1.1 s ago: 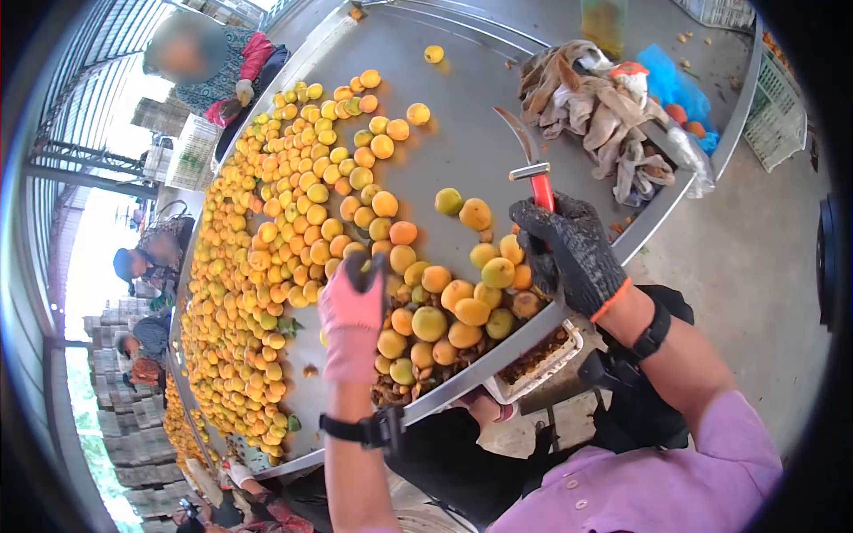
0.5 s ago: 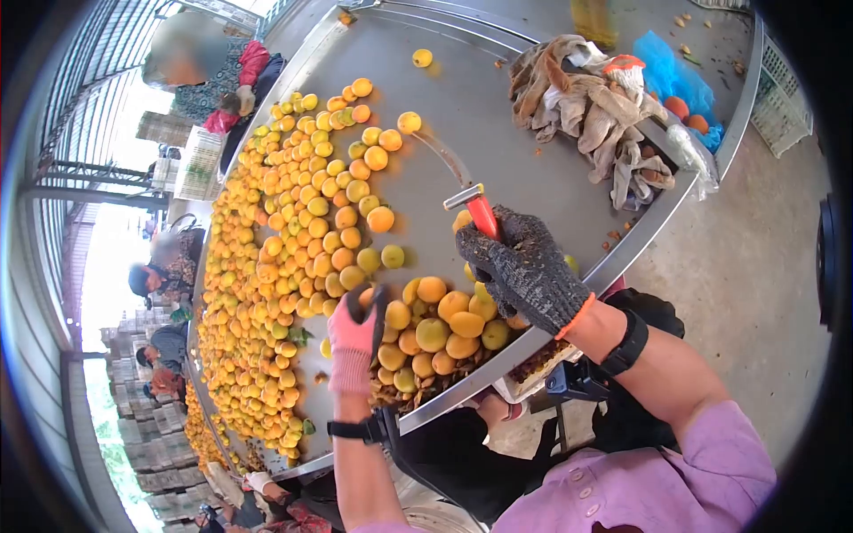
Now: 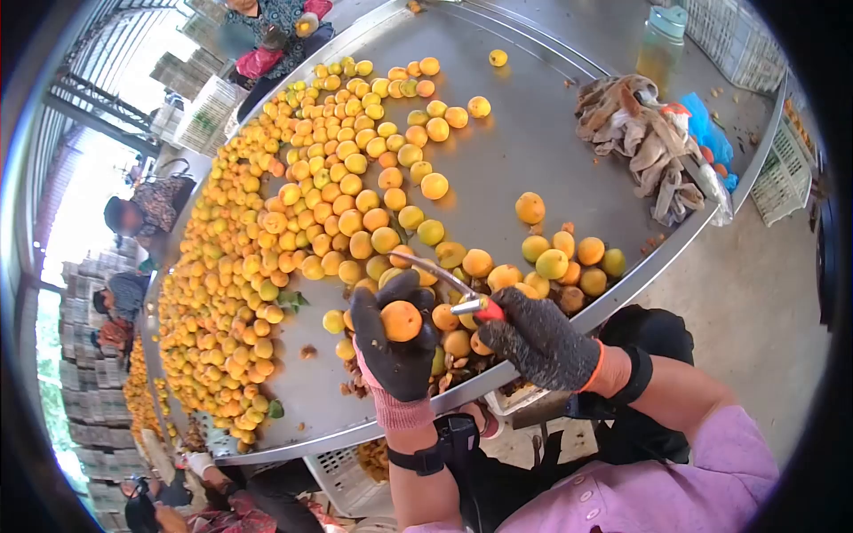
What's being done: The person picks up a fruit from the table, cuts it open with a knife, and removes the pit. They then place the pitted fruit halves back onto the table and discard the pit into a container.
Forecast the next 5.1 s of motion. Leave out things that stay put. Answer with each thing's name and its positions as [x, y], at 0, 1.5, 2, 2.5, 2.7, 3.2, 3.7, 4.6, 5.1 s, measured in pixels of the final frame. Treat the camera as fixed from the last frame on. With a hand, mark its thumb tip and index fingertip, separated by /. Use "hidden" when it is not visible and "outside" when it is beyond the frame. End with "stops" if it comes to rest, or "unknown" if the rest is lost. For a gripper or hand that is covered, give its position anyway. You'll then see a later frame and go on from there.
curved knife with red handle: [472, 302] [412, 329] [433, 342] [431, 312] [445, 314] [452, 306] [457, 304] [476, 291] [486, 283]
orange apricot: [401, 321] [384, 338] [373, 324] [392, 306] [407, 298] [415, 287] [394, 296] [408, 321] [356, 327]
orange apricot half: hidden hidden hidden hidden hidden hidden hidden [438, 308] [463, 378]
left hand: [435, 314]/[378, 285] [409, 318]/[348, 303] [305, 328]/[368, 280] [350, 306]/[389, 272] [403, 291]/[397, 277] [416, 296]/[404, 272] [390, 301]/[395, 287] [456, 322]/[366, 296] [385, 326]/[328, 313]
right hand: [491, 347]/[480, 319] [435, 368]/[440, 340] [449, 374]/[452, 358] [452, 360]/[454, 329] [461, 351]/[457, 330] [476, 334]/[476, 323] [487, 337]/[478, 329] [434, 343]/[417, 289] [486, 392]/[442, 348]

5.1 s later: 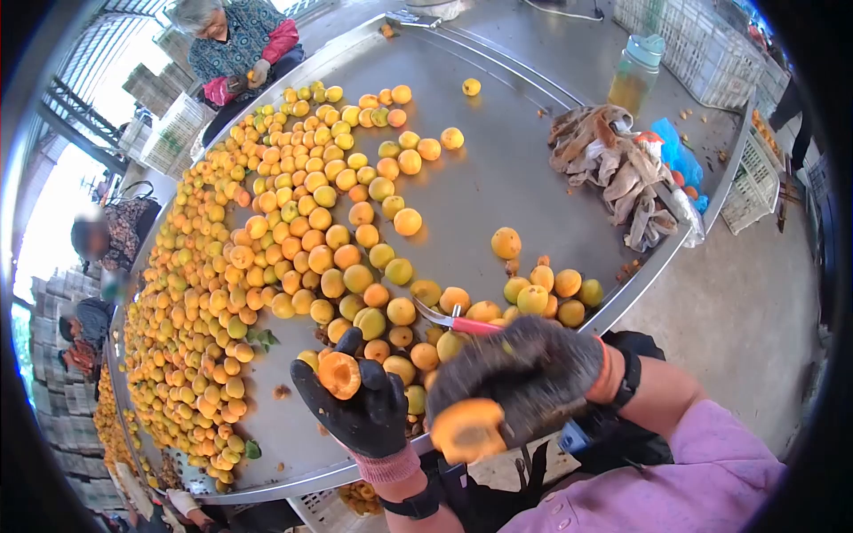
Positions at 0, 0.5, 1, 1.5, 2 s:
orange apricot: [339, 374] [347, 364] [344, 361] [376, 346] [313, 373]
orange apricot half: [468, 430] hidden hidden hidden [500, 286]
left hand: [369, 373]/[308, 361] [310, 372]/[345, 328] [349, 369]/[328, 336] [344, 363]/[367, 311] [292, 383]/[309, 338]
right hand: [492, 442]/[443, 403] [699, 430]/[653, 487] [576, 465]/[552, 479] [669, 384]/[601, 306] [520, 266]/[507, 259]

